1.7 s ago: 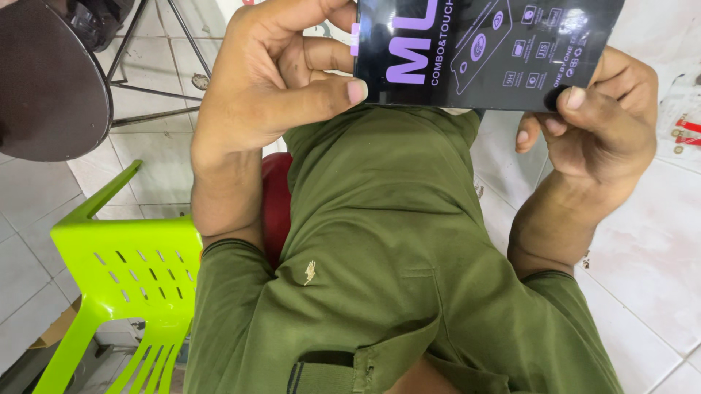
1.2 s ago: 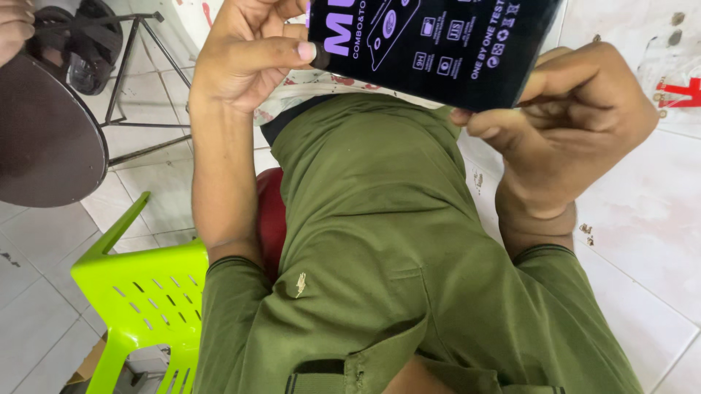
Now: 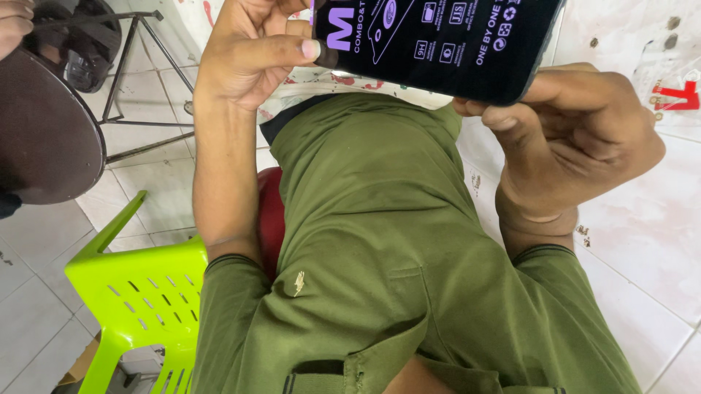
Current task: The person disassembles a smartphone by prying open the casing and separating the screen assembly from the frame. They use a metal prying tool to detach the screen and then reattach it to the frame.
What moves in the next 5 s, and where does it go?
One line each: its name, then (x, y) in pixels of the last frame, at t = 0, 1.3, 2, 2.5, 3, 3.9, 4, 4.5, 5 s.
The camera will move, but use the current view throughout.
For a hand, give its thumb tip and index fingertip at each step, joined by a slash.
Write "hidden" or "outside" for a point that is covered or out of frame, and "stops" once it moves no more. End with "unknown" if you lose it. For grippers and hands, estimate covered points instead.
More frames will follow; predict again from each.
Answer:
phone screen assembly with purple ML print: (433, 38) (449, 50) (486, 20) (487, 4) (502, 13) (497, 26) (493, 32) (462, 43) (452, 59)
gray phone frame with black rim: (438, 42) (458, 53) (495, 20) (495, 4) (510, 13) (505, 26) (501, 29) (471, 38) (464, 49)
left hand: (311, 51)/(308, 2) (358, 65)/outside (387, 87)/outside (387, 87)/outside (393, 107)/outside (399, 108)/outside (397, 103)/outside (386, 83)/outside (368, 68)/outside
right hand: (486, 93)/(519, 69) (495, 142)/(559, 112) (535, 121)/(637, 77) (525, 114)/(622, 75) (538, 104)/(647, 61) (539, 120)/(647, 84) (532, 131)/(638, 101) (521, 162)/(603, 121) (545, 153)/(620, 114)

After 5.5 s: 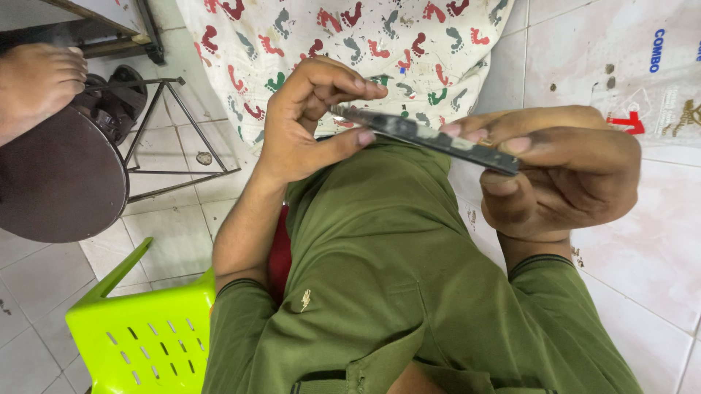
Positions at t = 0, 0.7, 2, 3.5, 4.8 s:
phone screen assembly with purple ML print: (422, 138) (410, 164) (387, 167) (402, 188) (358, 196)
gray phone frame with black rim: (427, 131) (411, 159) (390, 151) (398, 177) (365, 176)
left hand: (366, 132)/(353, 89) (345, 186)/(356, 157) (327, 143)/(343, 120) (322, 206)/(423, 132) (288, 132)/(441, 144)
right hand: (500, 170)/(526, 135) (470, 153)/(494, 134) (431, 180)/(465, 153) (448, 176)/(471, 155) (459, 231)/(470, 158)

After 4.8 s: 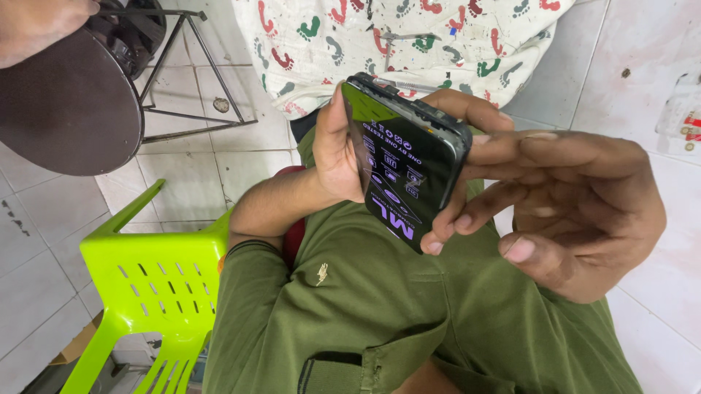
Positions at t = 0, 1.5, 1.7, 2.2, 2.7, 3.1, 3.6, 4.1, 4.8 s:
phone screen assembly with purple ML print: (400, 170) (447, 152) (468, 162) (477, 198) (517, 205) (584, 156) (495, 118) (475, 110) (428, 82)
gray phone frame with black rim: (411, 148) (421, 100) (425, 102) (421, 73) (419, 67) (406, 121) (364, 109) (372, 163) (409, 164)
left hand: (330, 83)/(503, 118) (344, 120)/(441, 28) (349, 109)/(448, 39) (364, 145)/(416, 15) (380, 136)/outside (343, 184)/(421, 40) (248, 87)/(401, 47) (226, 133)/(410, 29) (286, 187)/(453, 109)
right hand: (517, 224)/(546, 139) (484, 141)/(514, 120) (513, 143)/(531, 127) (540, 164)/(531, 140) (618, 153)/(598, 137) (665, 145)/(649, 109) (519, 70)/(515, 66) (458, 53)/(453, 43) (480, 38)/(485, 10)

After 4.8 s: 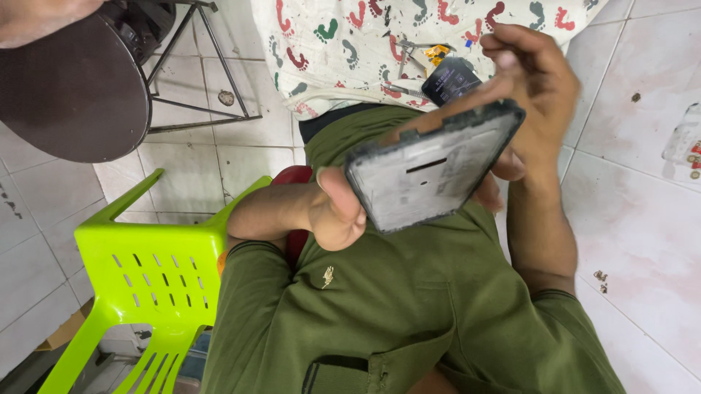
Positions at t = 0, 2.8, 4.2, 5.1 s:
gray phone frame with black rim: (429, 170) (327, 49) (407, 131) (392, 172)
metal nippers: (410, 57) hidden (550, 94) (499, 141)
left hand: (307, 187)/(472, 118) (226, 51)/(368, 19) (315, 172)/(443, 46) (340, 230)/(415, 125)
right hand: (498, 49)/(502, 21) outside (515, 145)/(550, 104) (480, 152)/(522, 179)

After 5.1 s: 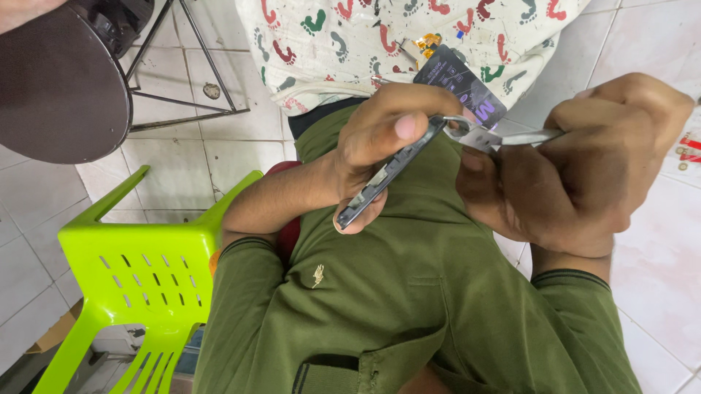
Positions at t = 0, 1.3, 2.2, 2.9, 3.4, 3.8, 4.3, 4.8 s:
gray phone frame with black rim: (391, 172) (391, 190) (405, 190) (410, 178) (420, 155) (420, 159) (430, 170) (430, 167)
metal nippers: (502, 140) (516, 158) (533, 158) (535, 152) (547, 124) (555, 126) (558, 158) (547, 151)
left hand: (336, 230)/(415, 123) (325, 237)/(429, 154) (327, 239)/(447, 151) (356, 218)/(462, 135) (332, 186)/(459, 104) (339, 173)/(470, 105) (349, 186)/(467, 133) (359, 177)/(469, 133)
right hand: (481, 150)/(524, 178) (469, 169)/(546, 175) (481, 155)/(557, 163) (506, 153)/(563, 142) (516, 130)/(597, 161) (520, 139)/(601, 161) (535, 167)/(567, 112) (517, 157)/(561, 101)

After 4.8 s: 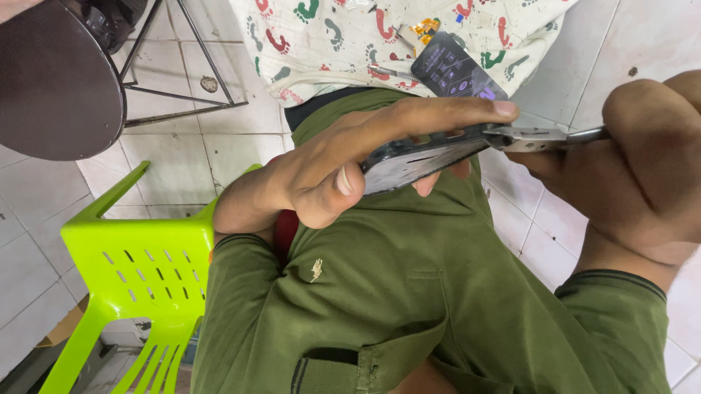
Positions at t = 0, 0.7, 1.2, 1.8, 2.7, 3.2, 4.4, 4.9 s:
gray phone frame with black rim: (425, 159) (429, 160) (424, 162) (390, 163) (364, 131) (370, 134) (365, 142) (376, 138)
metal nippers: (550, 139) (561, 147) (560, 145) (492, 144) (457, 106) (459, 111) (460, 118) (469, 114)
left hand: (349, 171)/(466, 122) (355, 168)/(469, 125) (334, 171)/(471, 122) (322, 192)/(414, 114) (286, 163)/(354, 60) (288, 175)/(369, 64) (269, 193)/(367, 71) (298, 184)/(392, 70)
right hand: (518, 145)/(565, 86) (534, 156)/(588, 121) (546, 151)/(575, 129) (480, 149)/(524, 171) (435, 121)/(495, 133) (432, 118)/(500, 147) (435, 122)/(495, 148) (445, 121)/(504, 145)

